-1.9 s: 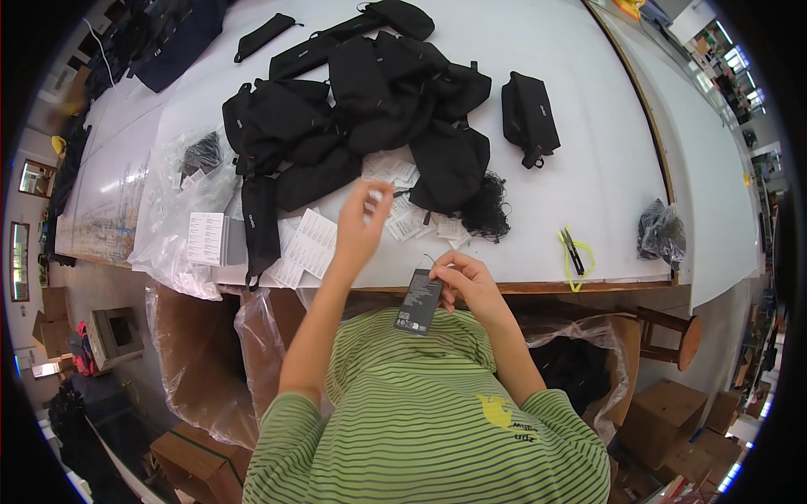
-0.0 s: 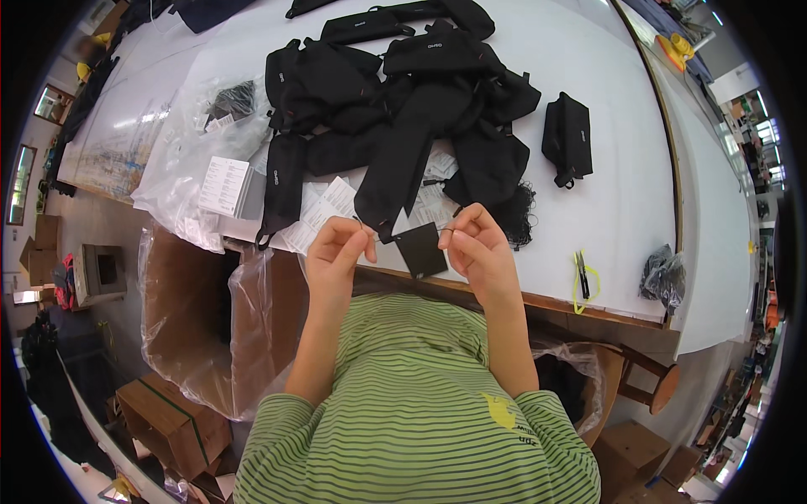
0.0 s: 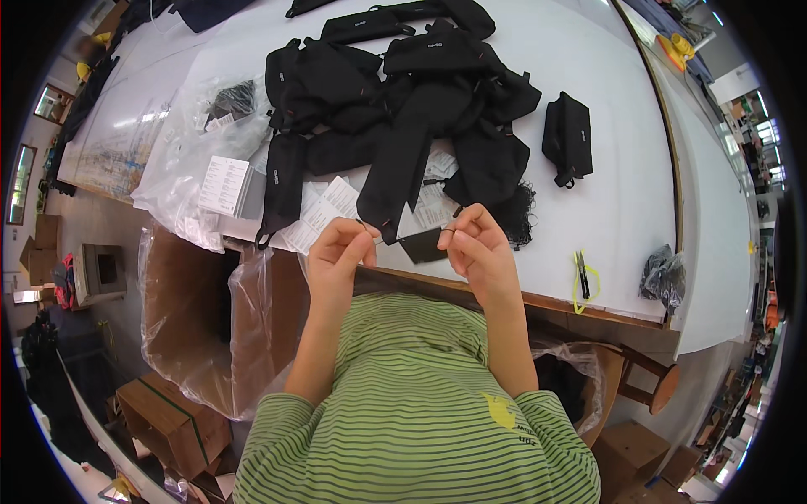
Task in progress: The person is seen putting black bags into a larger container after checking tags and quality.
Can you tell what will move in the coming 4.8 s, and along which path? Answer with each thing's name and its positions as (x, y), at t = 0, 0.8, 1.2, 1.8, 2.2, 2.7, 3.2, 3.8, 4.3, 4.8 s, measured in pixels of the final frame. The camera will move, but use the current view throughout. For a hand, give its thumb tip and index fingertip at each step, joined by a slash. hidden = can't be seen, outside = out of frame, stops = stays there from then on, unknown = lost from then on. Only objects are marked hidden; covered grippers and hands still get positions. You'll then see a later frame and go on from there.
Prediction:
black zippered pouch: (395, 170) (400, 203) (403, 202) (430, 201) (449, 215) (437, 224) (442, 215) (446, 219) (435, 236) (429, 221)
black and white hang tags: (422, 246) (440, 231) (443, 227) (464, 243) (517, 236) (514, 243) (521, 232) (509, 242) (503, 222) (500, 224)
left hand: (364, 235)/(368, 234) (419, 262)/(420, 260) (422, 260)/(422, 259) (438, 199)/(434, 202) (413, 202)/(424, 188) (415, 238)/(419, 225) (420, 227)/(422, 214) (426, 239)/(426, 227) (421, 260)/(435, 232) (403, 252)/(433, 237)
right hand: (455, 233)/(458, 226) (439, 245)/(437, 248) (437, 249)/(438, 252) (473, 250)/(474, 260) (539, 258)/(534, 268) (562, 249)/(555, 260) (563, 255)/(557, 264) (530, 257)/(531, 236) (494, 247)/(500, 224) (497, 246)/(498, 220)

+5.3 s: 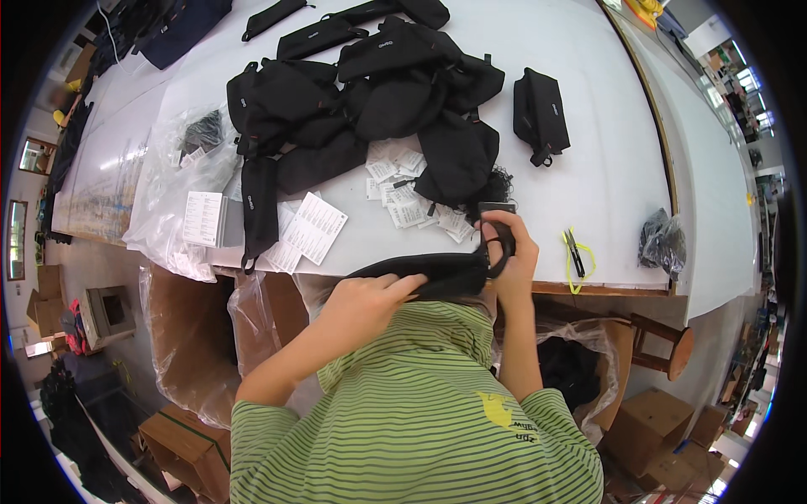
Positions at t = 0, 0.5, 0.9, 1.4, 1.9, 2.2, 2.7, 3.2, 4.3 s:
black zippered pouch: (419, 273) (397, 296) (408, 315) (407, 311) (404, 293) (399, 297) (394, 291) (408, 266) (395, 221)
black and white hang tags: (497, 217) (549, 274) (496, 216) (514, 211) (401, 268) hidden hidden hidden hidden
left hand: (404, 298)/(418, 280) (380, 303)/(373, 288) (400, 325)/(391, 315) (399, 325)/(394, 312) (387, 306)/(385, 293) (393, 315)/(395, 304) (411, 215)/(396, 204) (395, 266)/(386, 243) (388, 233)/(384, 211)
right hand: (485, 233)/(497, 208) (586, 268)/(547, 262) (514, 208)/(486, 212) (522, 202)/(509, 218) (417, 272)/(432, 277) (403, 301)/(419, 295) (424, 318)/(435, 302) (440, 294)/(452, 281) (472, 239)/(448, 255)

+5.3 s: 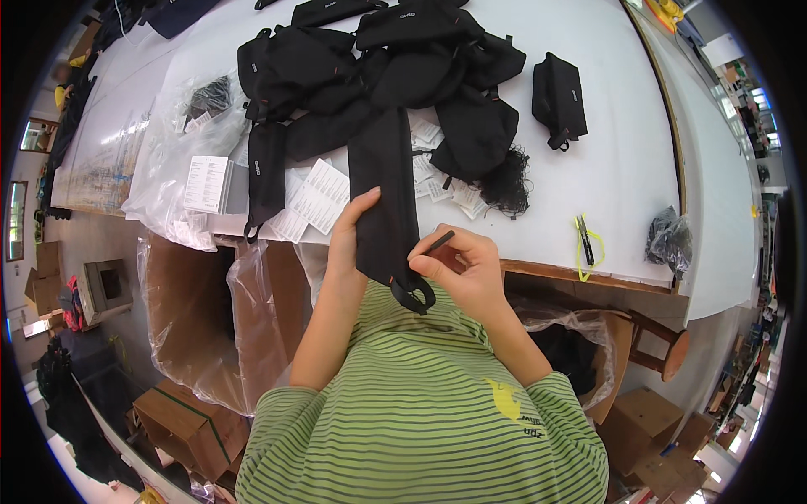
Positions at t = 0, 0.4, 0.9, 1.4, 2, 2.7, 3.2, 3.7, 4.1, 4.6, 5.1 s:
black zippered pouch: (383, 202) (375, 196) (390, 203) (396, 209) (430, 214) (579, 93) (595, 108) stops
black and white hang tags: hidden hidden hidden hidden hidden (325, 195) (325, 195) (324, 193) (316, 194) (347, 202) (380, 203)
thin black tag string: hidden hidden hidden hidden hidden hidden hidden (521, 189) (548, 174) (551, 158) (554, 222)
left hand: (373, 192)/(388, 188) (361, 185)/(378, 182) (347, 195)/(351, 177) (346, 222)/(339, 209) (384, 213)/(371, 166) (325, 220)/(307, 192) (333, 226)/(313, 192) (326, 221)/(303, 184) (306, 200)/(293, 183) (315, 218)/(331, 210) (369, 208)/(362, 195)
right hand: (413, 260)/(415, 256) (442, 240)/(450, 228) (426, 250)/(427, 224) (442, 244)/(441, 230) (458, 245)/(452, 230) (573, 118)/(584, 117) (550, 153)/(561, 148) (526, 191)/(533, 191) (561, 173)/(565, 176) (568, 165)/(573, 167) (568, 237)/(574, 236)

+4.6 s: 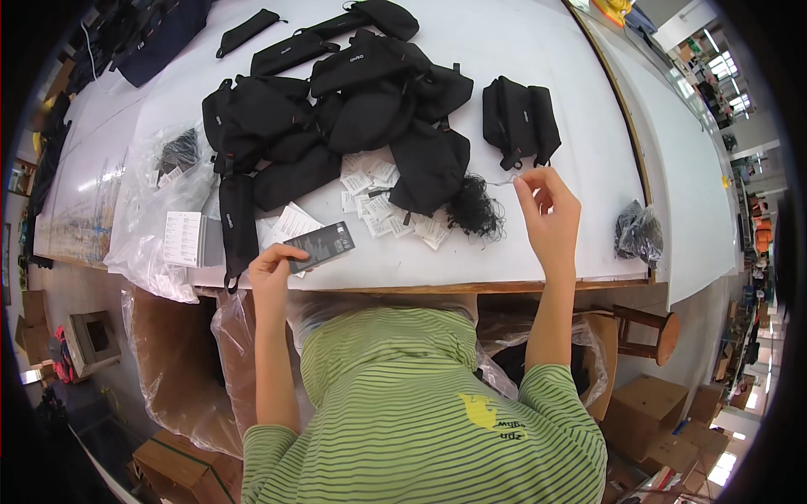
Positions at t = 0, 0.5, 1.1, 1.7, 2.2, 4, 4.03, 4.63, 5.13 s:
black zippered pouch: (266, 108) (266, 108) (266, 108) (266, 108) (266, 108) (277, 100) (275, 102) (349, 225) (349, 227)
black and white hang tags: (318, 246) (348, 245) (356, 268) (385, 271) (398, 280) (420, 270) (418, 269) (400, 257) (387, 249)
thin black tag string: (504, 183) (520, 240) (514, 234) (475, 255) (432, 270) (437, 269) (436, 270) hidden hidden
left hand: (289, 263)/(303, 254) (338, 251)/(330, 238) (364, 265)/(361, 256) (398, 277)/(390, 257) (405, 285)/(400, 266) (304, 133)/(303, 124) (305, 135)/(305, 128) (352, 276)/(348, 268) (348, 276)/(354, 261)
right hand: (522, 186)/(527, 187) (535, 252)/(541, 250) (520, 235)/(527, 233) (476, 257)/(480, 254) (425, 271)/(430, 265) (437, 274)/(437, 276) (435, 274)/(435, 276) (376, 268)/(375, 262) (402, 251)/(404, 231)

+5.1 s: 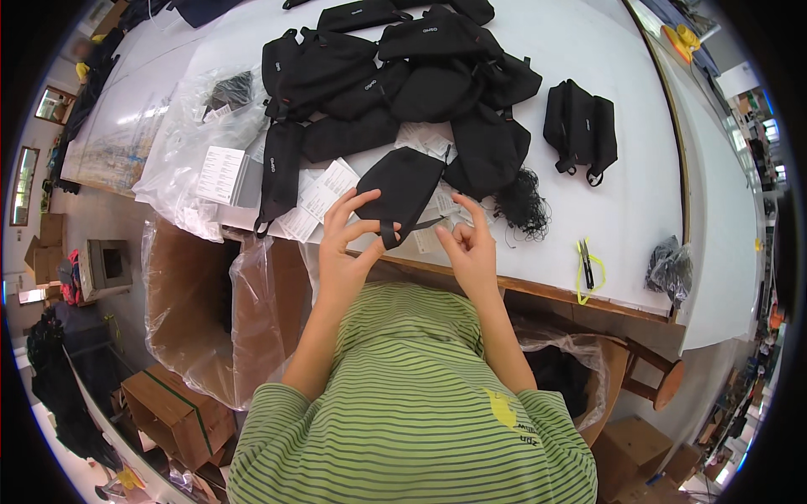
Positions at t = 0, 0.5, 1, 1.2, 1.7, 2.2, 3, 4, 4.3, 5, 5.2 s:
black and white hang tags: (429, 223) (428, 234) (426, 232) (424, 232) (424, 234) (431, 232) hidden (429, 251) (436, 244) stops
thin black tag string: hidden (446, 221) (443, 213) (442, 216) (434, 217) (442, 211) (432, 254) (425, 251) (436, 253) (442, 257) (443, 257)
left hand: (385, 242)/(394, 228) (406, 228)/(404, 223) (434, 215)/(437, 210) (437, 217)/(437, 211) (426, 214)/(423, 211) (366, 248)/(362, 245) (415, 263)/(409, 255) (386, 247)/(382, 243) (415, 256)/(412, 252) (436, 265)/(430, 259) (435, 265)/(431, 259)
right hand: (443, 228)/(449, 209) (450, 233)/(447, 222) (444, 232)/(444, 232) (443, 232)/(443, 233) (439, 221)/(438, 222) (447, 222)/(442, 222) (447, 254)/(448, 249) (461, 242)/(464, 237) (461, 250)/(463, 242) (450, 250)/(453, 261) (449, 251)/(452, 262)

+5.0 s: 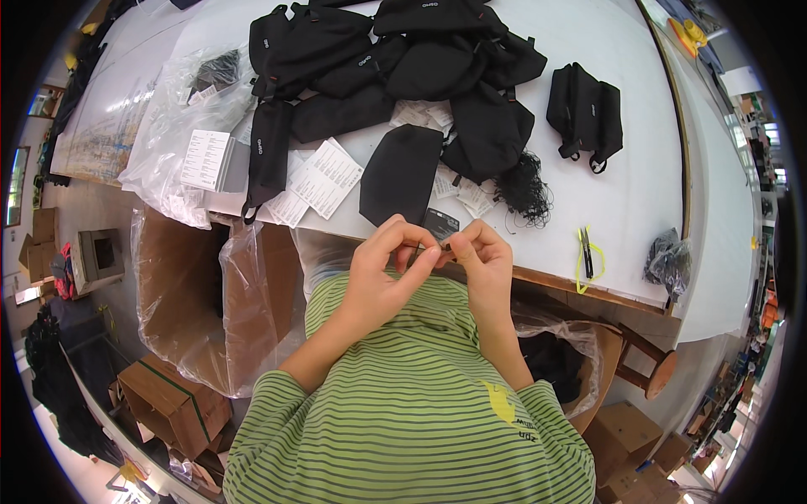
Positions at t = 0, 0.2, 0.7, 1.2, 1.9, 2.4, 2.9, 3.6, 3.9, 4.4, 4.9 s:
black zippered pouch: (400, 178) (400, 180) (409, 177) (429, 186) (427, 176) (440, 169) (410, 208) (425, 208) (432, 209) (432, 210) (405, 210)
black and white hang tags: (440, 224) (439, 228) (458, 224) (481, 236) (523, 208) (503, 225) (555, 254) (544, 205) (548, 199) (542, 201) (406, 196)
thin black tag string: (441, 246) (442, 246) (450, 254) (497, 250) (517, 235) (508, 202) (516, 229) (511, 233) (514, 226) (510, 232) hidden
left hand: (434, 254)/(428, 248) (433, 254)/(429, 248) (443, 253)/(438, 244) (404, 181)/(425, 175) (403, 188)/(406, 177) (414, 187)/(417, 174) (394, 228)/(393, 210) (414, 228)/(414, 214) (418, 229)/(414, 218) (411, 229)/(412, 216) (393, 226)/(390, 211)
right hand: (449, 238)/(452, 249) (448, 239)/(451, 250) (448, 249)/(458, 261) (530, 244)/(523, 257) (546, 234)/(545, 253) (495, 233)/(530, 199) (542, 240)/(546, 240) (555, 196)/(534, 197) (562, 192)/(545, 196) (554, 198)/(540, 200) (433, 206)/(436, 203)

